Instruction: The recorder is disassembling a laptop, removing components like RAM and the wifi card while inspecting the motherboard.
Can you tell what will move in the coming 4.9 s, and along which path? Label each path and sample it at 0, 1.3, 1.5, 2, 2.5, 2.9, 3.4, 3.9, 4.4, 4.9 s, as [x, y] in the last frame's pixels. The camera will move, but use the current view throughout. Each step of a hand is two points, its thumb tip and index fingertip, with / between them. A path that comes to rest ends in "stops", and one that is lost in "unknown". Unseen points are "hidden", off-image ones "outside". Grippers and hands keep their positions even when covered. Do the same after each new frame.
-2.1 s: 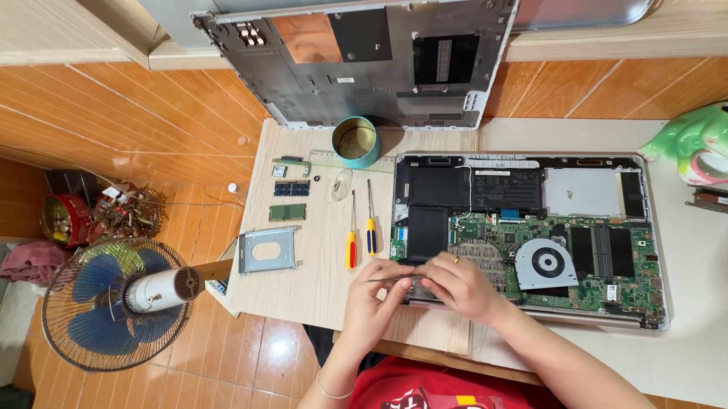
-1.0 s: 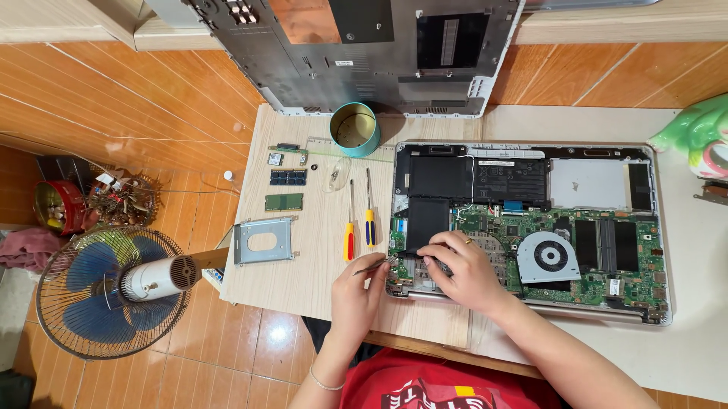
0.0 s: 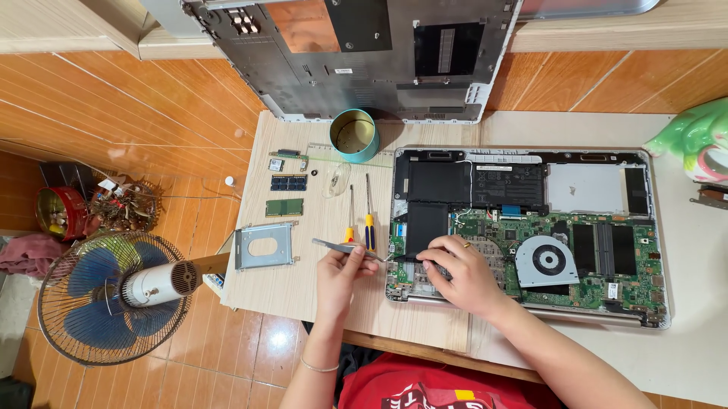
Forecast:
metal tweezers: [347, 250] [330, 244] [329, 236] [335, 222] [335, 222] [335, 222] [335, 222] [335, 222] hidden hidden
red and yellow screwdriver: [350, 227] [350, 227] [350, 227] [350, 227] [362, 246] hidden hidden hidden [410, 156] [437, 130]
left hand: [359, 247]/[365, 248] [325, 259]/[337, 233] [323, 258]/[339, 230] [360, 248]/[357, 230] [366, 253]/[360, 232] [419, 270]/[427, 275] [435, 292]/[445, 294] [416, 264]/[435, 265] [398, 172]/[397, 161] [425, 158]/[428, 152]
right hand: [426, 266]/[422, 258] [427, 268]/[425, 260] [443, 295]/[442, 285] [462, 312]/[471, 296] [463, 320]/[472, 305] [462, 341]/[469, 323] [450, 334]/[463, 321] [461, 315]/[473, 302] [478, 199]/[471, 182] [452, 219]/[451, 195]

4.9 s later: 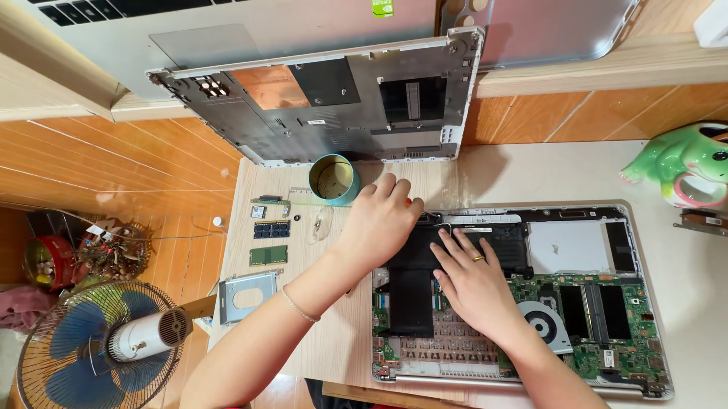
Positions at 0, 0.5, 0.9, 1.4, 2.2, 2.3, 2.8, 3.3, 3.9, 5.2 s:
left hand: [404, 216]/[406, 211] [412, 216]/[409, 211] [437, 240]/[429, 234] [442, 210]/[437, 210] [457, 206]/[454, 201] [456, 204]/[449, 204] [449, 208]/[448, 205] [451, 207]/[450, 204] [436, 205]/[436, 194] [446, 193]/[444, 192]

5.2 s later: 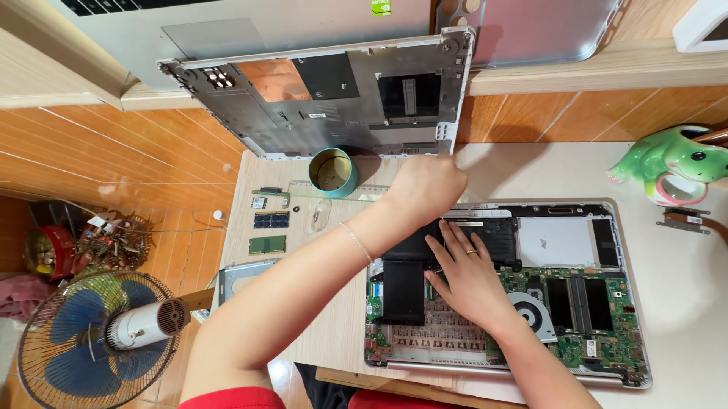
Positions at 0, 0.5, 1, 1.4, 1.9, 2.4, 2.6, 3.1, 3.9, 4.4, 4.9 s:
metal tweezers: hidden hidden hidden hidden hidden hidden hidden [316, 261] [404, 293] [400, 300] [395, 215]
red and yellow screwdriver: hidden hidden hidden hidden hidden [377, 205] [329, 238] [337, 258] stops
left hand: [444, 188]/[441, 188] [429, 189]/[428, 188] [436, 199]/[431, 198] [439, 198]/[424, 194] [427, 180]/[411, 191] [374, 202]/[364, 199] [329, 249]/[325, 238] [317, 265]/[311, 264] [395, 295]/[404, 289] [411, 318]/[420, 290] [407, 220]/[407, 215]
right hand: [428, 274]/[432, 236] [429, 274]/[432, 237] [428, 274]/[432, 237] [428, 274]/[432, 238] [427, 274]/[431, 238] [427, 273]/[431, 237] [427, 272]/[431, 236] [426, 274]/[430, 238] [420, 298]/[419, 286] [424, 286]/[428, 274] [432, 268]/[439, 251]

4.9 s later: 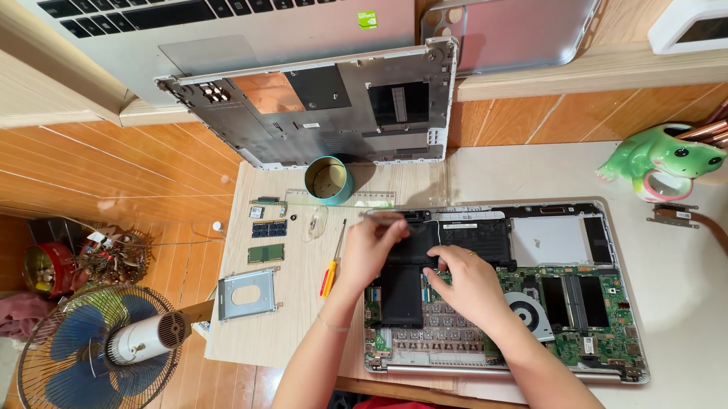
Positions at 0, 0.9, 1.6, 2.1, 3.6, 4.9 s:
metal tweezers: [389, 220] [398, 205] [377, 199] [300, 184] [309, 282] [309, 282]
left hand: [401, 225]/[401, 220] [412, 206]/[410, 205] [390, 195]/[394, 199] [313, 179]/[310, 178] [397, 344]/[368, 308] [387, 341]/[382, 328]
right hand: [427, 271]/[433, 254] [426, 274]/[432, 257] [427, 273]/[431, 257] [428, 274]/[433, 258] [626, 353]/[650, 346] [453, 354]/[442, 343]

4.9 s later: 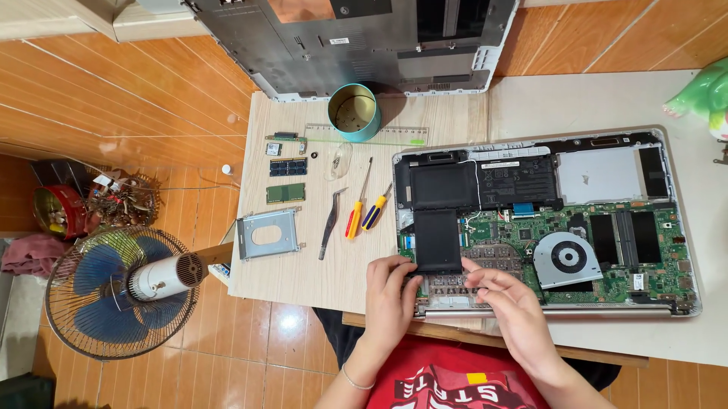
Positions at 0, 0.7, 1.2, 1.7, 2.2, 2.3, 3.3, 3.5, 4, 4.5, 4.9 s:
opened laptop with exposed motherboard: [541, 226] [541, 226] [541, 226] [541, 226] [541, 226] [541, 226] [541, 226] [541, 226] [541, 226] [541, 226] [528, 220]
left hand: [416, 278]/[412, 265] [418, 278]/[414, 262] [418, 277]/[413, 264] [415, 271]/[410, 260] [406, 206]/[399, 178] [407, 182]/[401, 157] [452, 178]/[442, 148] [447, 178]/[441, 146] [440, 194]/[432, 157] [445, 196]/[433, 164] [416, 253]/[408, 221]
right hand: [484, 291]/[471, 280] [483, 297]/[470, 273] [496, 299]/[481, 286] [496, 298]/[484, 280] [542, 201]/[566, 170] [541, 194]/[565, 162] [529, 191]/[541, 148] [518, 183]/[524, 142] [463, 182]/[448, 157] [458, 190]/[450, 157] [625, 225]/[656, 188]

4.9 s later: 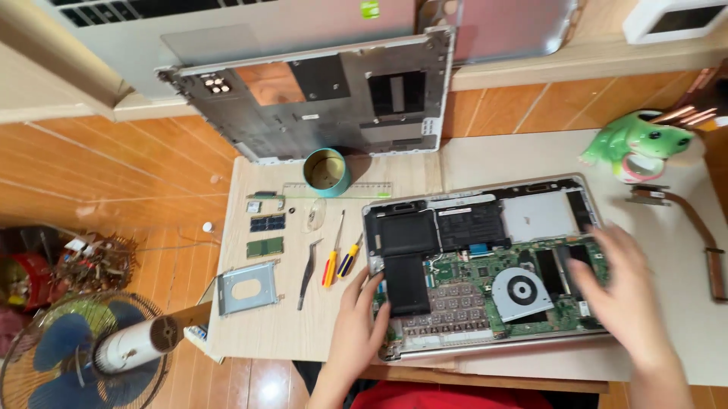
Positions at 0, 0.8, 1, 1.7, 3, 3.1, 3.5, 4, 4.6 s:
blue and yellow screwdriver: [354, 250] [354, 250] [342, 286] [331, 272] [331, 272] [331, 272] [331, 272] [332, 266] [364, 250]
opened laptop with exposed motherboard: [489, 267] [492, 275] [492, 275] [503, 277] [481, 301] stops
left hand: [389, 306]/[380, 275] [363, 345]/[360, 323] [338, 309]/[338, 294] [400, 258]/[392, 232] [391, 280]/[391, 273] [413, 240]/[413, 233] [458, 190]/[463, 178] [351, 273]/[345, 256] [365, 260]/[365, 242]
right hand: [568, 267]/[587, 234] [605, 285]/[657, 271] [581, 344]/[636, 326] [537, 366]/[575, 330] [564, 242]/[565, 223] [546, 205]/[544, 190] [517, 188]/[492, 176] [517, 192]/[485, 180] [543, 173]/[532, 161]

